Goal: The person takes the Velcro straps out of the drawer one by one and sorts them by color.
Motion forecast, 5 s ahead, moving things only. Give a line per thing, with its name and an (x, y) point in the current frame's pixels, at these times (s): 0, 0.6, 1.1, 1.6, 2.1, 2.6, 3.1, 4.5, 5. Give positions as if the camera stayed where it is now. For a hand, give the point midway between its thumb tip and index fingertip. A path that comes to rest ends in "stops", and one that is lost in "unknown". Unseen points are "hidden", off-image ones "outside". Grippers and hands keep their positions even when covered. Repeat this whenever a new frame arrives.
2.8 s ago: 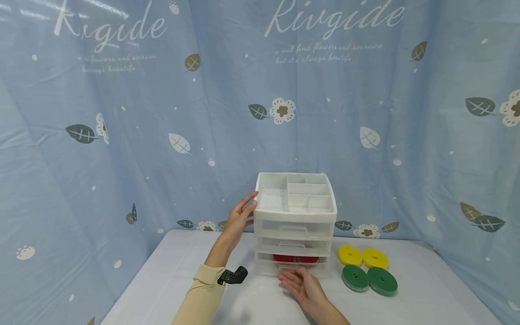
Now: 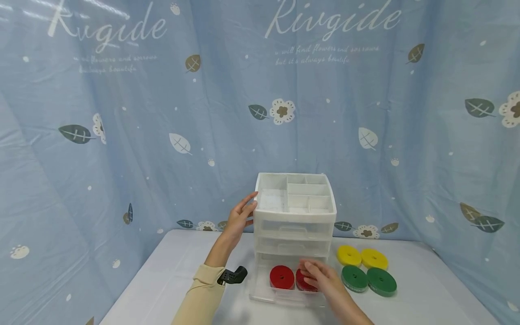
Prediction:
right hand: (302, 264) (299, 269) (296, 281) (297, 282) (295, 284) (295, 283) (295, 283) (293, 286) (295, 282)

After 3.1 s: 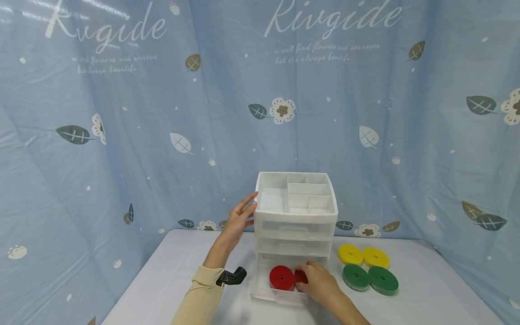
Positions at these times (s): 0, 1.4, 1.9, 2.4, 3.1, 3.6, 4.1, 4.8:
red Velcro strap roll: (305, 278) (302, 279) (304, 276) (316, 267) (361, 281) (360, 297) stops
right hand: (296, 283) (294, 285) (296, 281) (309, 272) (354, 287) (354, 306) stops

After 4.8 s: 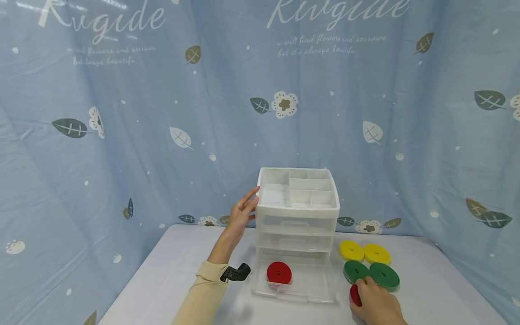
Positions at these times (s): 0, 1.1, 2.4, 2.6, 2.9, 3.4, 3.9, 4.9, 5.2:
right hand: (353, 306) (350, 301) (310, 274) (303, 275) (293, 279) (275, 276) (270, 278) stops

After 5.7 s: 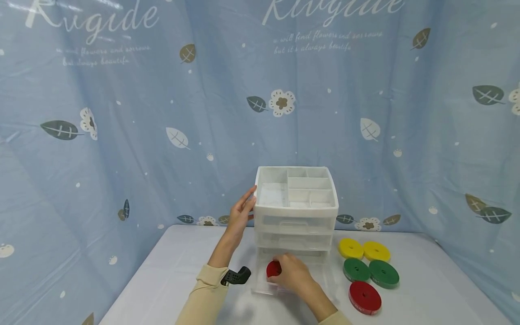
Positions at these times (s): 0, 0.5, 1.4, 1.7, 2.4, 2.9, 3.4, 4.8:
red Velcro strap roll: (277, 269) (280, 268) (306, 265) (322, 265) (372, 283) (395, 296) (395, 299) (393, 302)
right hand: (270, 275) (272, 273) (297, 269) (314, 268) (365, 288) (390, 306) (390, 309) (384, 310)

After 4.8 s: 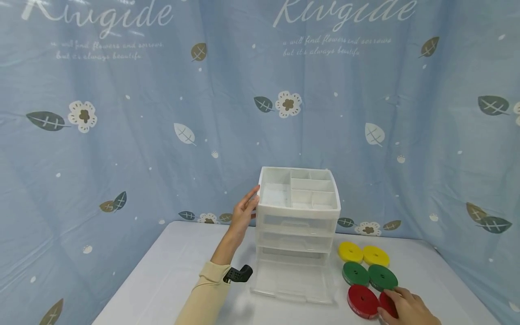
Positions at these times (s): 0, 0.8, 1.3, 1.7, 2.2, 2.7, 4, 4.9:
right hand: (383, 314) (332, 303) (306, 305) (289, 311) (287, 303) (289, 300) (291, 290) unknown

